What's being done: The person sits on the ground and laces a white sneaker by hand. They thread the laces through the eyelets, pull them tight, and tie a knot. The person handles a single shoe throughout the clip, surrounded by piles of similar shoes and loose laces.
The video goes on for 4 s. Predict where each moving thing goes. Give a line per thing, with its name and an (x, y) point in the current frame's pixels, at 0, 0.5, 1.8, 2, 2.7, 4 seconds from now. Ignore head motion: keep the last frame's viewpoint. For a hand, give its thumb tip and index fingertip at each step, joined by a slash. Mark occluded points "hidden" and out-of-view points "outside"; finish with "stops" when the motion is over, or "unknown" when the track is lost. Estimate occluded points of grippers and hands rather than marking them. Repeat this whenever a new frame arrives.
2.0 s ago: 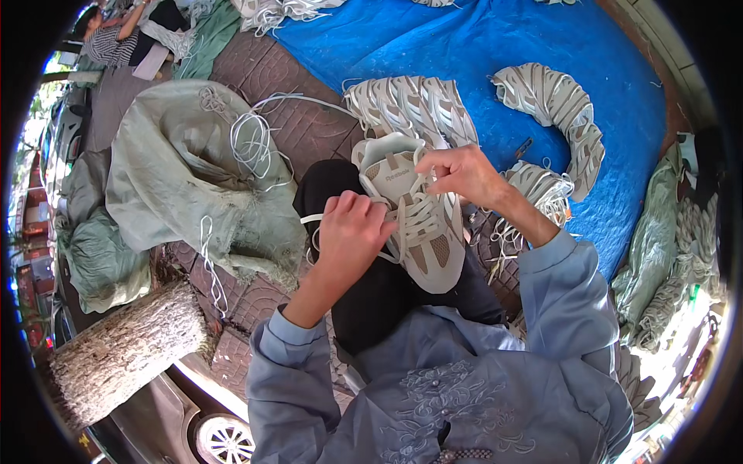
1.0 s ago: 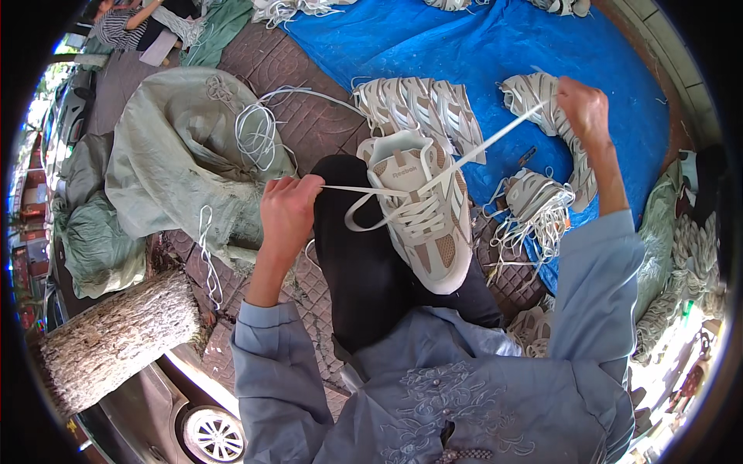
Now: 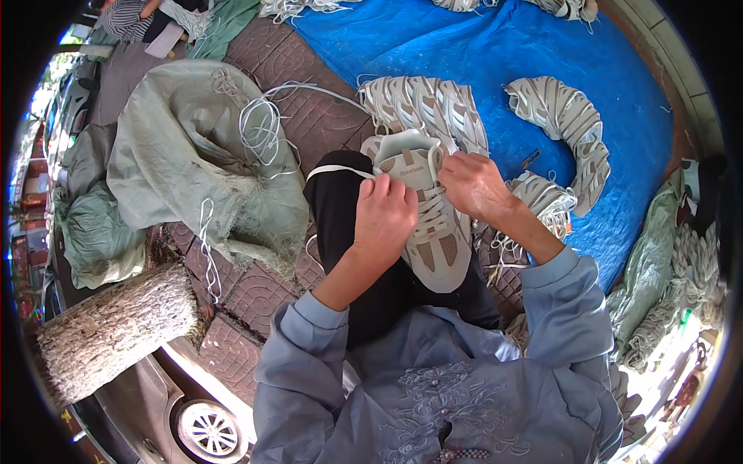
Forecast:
flat white shoelace: (427, 206) (408, 210) (416, 211) (419, 211) (409, 215) (431, 208)
left hand: (404, 207)/(401, 202) (389, 210)/(390, 209) (396, 223)/(398, 220) (398, 227)/(400, 219) (393, 209)/(394, 207) (409, 201)/(420, 175)
right hand: (452, 184)/(450, 182) (415, 200)/(419, 200) (437, 203)/(436, 197) (441, 199)/(437, 194) (425, 205)/(431, 203) (452, 194)/(455, 190)

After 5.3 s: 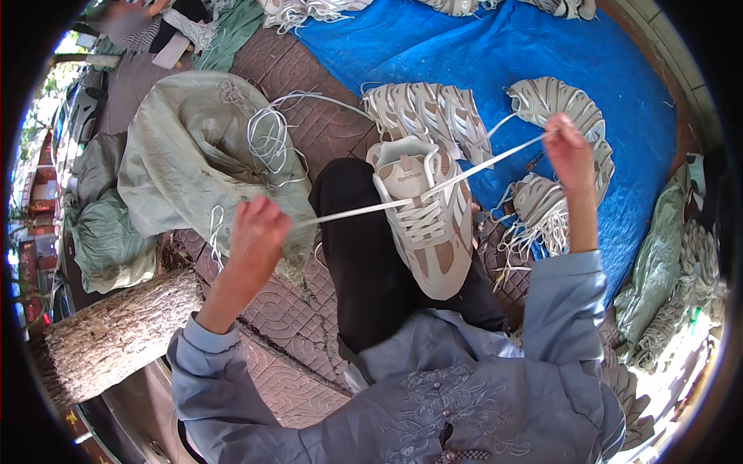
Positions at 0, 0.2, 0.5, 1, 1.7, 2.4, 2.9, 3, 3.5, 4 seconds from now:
flat white shoelace: (419, 205) (420, 205) (425, 202) (416, 208) (406, 221) (401, 243) (417, 224) (420, 224) (421, 234) (417, 230)
left hand: (286, 221)/(284, 220) (281, 214)/(279, 211) (222, 190)/(233, 184) (143, 256)/(144, 251) (391, 211)/(391, 211) (387, 235)/(388, 224) (391, 220)/(391, 219) (401, 212)/(402, 211) (420, 202)/(424, 199) (423, 204)/(423, 202)
right hand: (565, 127)/(555, 117) (626, 131)/(620, 122) (669, 142)/(666, 135) (607, 119)/(603, 113) (421, 219)/(415, 218) (412, 245)/(407, 241) (446, 204)/(446, 201) stops

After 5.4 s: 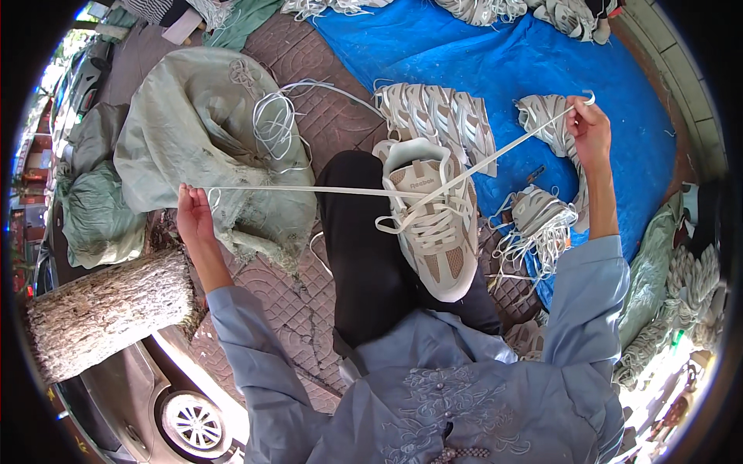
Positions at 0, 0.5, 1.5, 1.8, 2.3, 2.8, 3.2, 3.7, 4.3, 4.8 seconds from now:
flat white shoelace: (426, 209) (427, 207) (427, 210) (424, 214) (432, 209) (432, 207) (432, 210) (424, 215) (419, 223) (430, 219)
left hand: (181, 189)/(182, 182) (188, 191)/(186, 183) (222, 212)/(220, 198) (158, 241)/(153, 235) (177, 229)/(176, 226) (157, 210)/(162, 200) (226, 213)/(228, 200) (380, 192)/(385, 181) (406, 212)/(404, 207) (406, 212)/(399, 208)
right hand: (580, 97)/(569, 98) (580, 118)/(576, 116) (461, 199)/(465, 197) (457, 201)/(458, 201) (645, 132)/(644, 127) (663, 126)/(655, 114) (569, 139)/(559, 136) (434, 221)/(432, 216) (431, 229)/(432, 222) (458, 196)/(450, 197)

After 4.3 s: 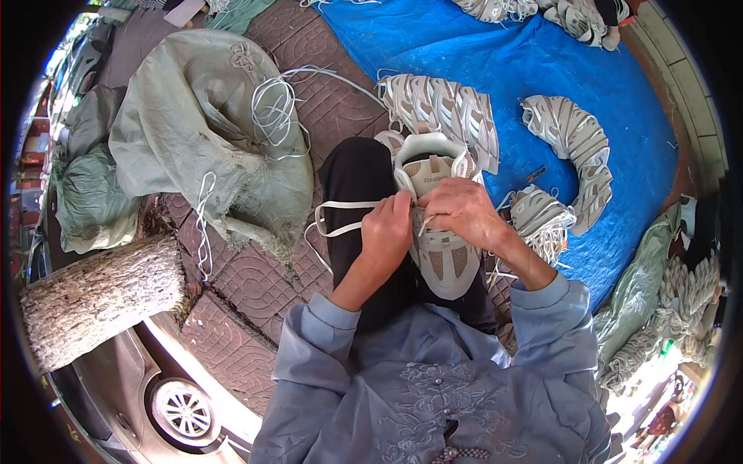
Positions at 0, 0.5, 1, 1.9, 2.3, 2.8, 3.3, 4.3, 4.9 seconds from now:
white and beige sneaker upper: (442, 220) (437, 220) (437, 221) (431, 227) (426, 228) (446, 219) (437, 217) stops
flat white shoelace: (420, 218) (431, 215) (436, 216) (417, 225) (414, 230) (436, 190) (429, 199) (409, 209) (434, 210)
left hand: (407, 206)/(405, 201) (407, 206)/(400, 201) (430, 185)/(430, 184) (423, 200)/(420, 203) (421, 204)/(415, 205) (391, 190)/(404, 191) (227, 169)/(225, 160) (394, 194)/(392, 192) (400, 202)/(400, 191)
right hand: (432, 225)/(434, 218) (461, 193)/(454, 193) (461, 195)/(461, 193) (452, 200)/(451, 195) (444, 206)/(446, 197) (402, 229)/(401, 218) (581, 126)/(568, 117) (429, 221)/(430, 215) (464, 185)/(459, 179)

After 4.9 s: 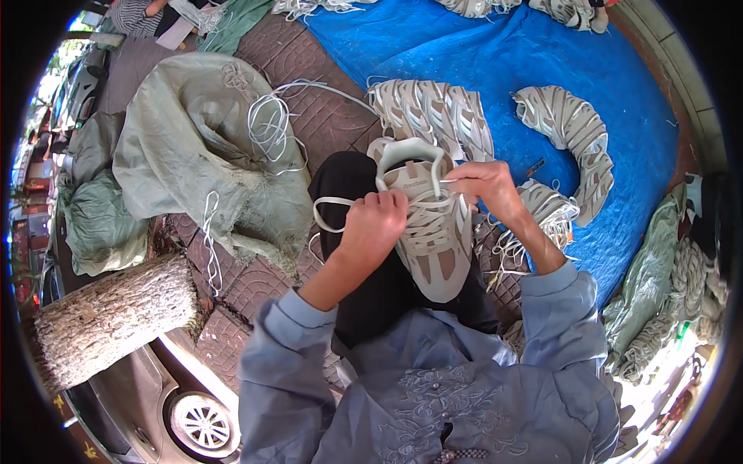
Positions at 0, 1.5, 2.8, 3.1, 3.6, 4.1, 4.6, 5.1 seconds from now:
white and beige sneaker upper: (428, 222) (428, 223) (402, 224) (396, 231) (407, 215) (442, 290) hidden hidden
flat white shoelace: (425, 215) (422, 221) (358, 224) (355, 224) (377, 223) hidden hidden hidden
white and beige sneaker upper: (378, 148) (378, 148) (378, 148) (417, 146) (403, 39) (426, 197) (403, 230) (424, 224)
left hand: (391, 209)/(390, 198) (425, 185)/(425, 183) (252, 168)/(253, 173) (282, 181)/(287, 181) (291, 162)/(297, 153) (367, 180)/(382, 159) (383, 239)/(387, 228) (371, 166)/(371, 148)
right hand: (453, 187)/(448, 181) (447, 187)/(445, 185) (416, 207)/(426, 182) (425, 186)/(424, 176) (461, 48)/(454, 30) (422, 97)/(392, 108) (378, 160)/(368, 144) (377, 171)/(377, 162)

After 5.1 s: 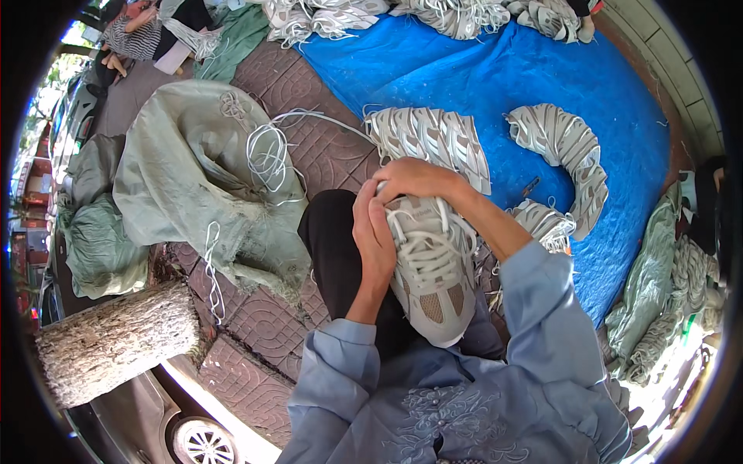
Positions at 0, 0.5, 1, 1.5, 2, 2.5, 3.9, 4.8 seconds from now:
white and beige sneaker upper: (430, 261) (422, 247) (545, 123) (497, 148) (491, 147) (462, 156) hidden hidden
unlaced white and beige sneaker upper: hidden hidden hidden hidden hidden hidden (557, 255) (412, 252)
left hand: (374, 200)/(373, 181) (356, 200)/(366, 181) (462, 75)/(456, 65) (366, 137)/(355, 146) (369, 127)/(368, 137) (365, 105)/(363, 113) (523, 212)/(524, 208) (371, 262)/(390, 250)
right hand: (380, 203)/(379, 193) (450, 188)/(428, 197) (566, 99)/(552, 62) (490, 154)/(489, 131) (487, 157)/(484, 135) (449, 156)/(457, 137) (602, 235)/(577, 213) (487, 193)/(483, 194)

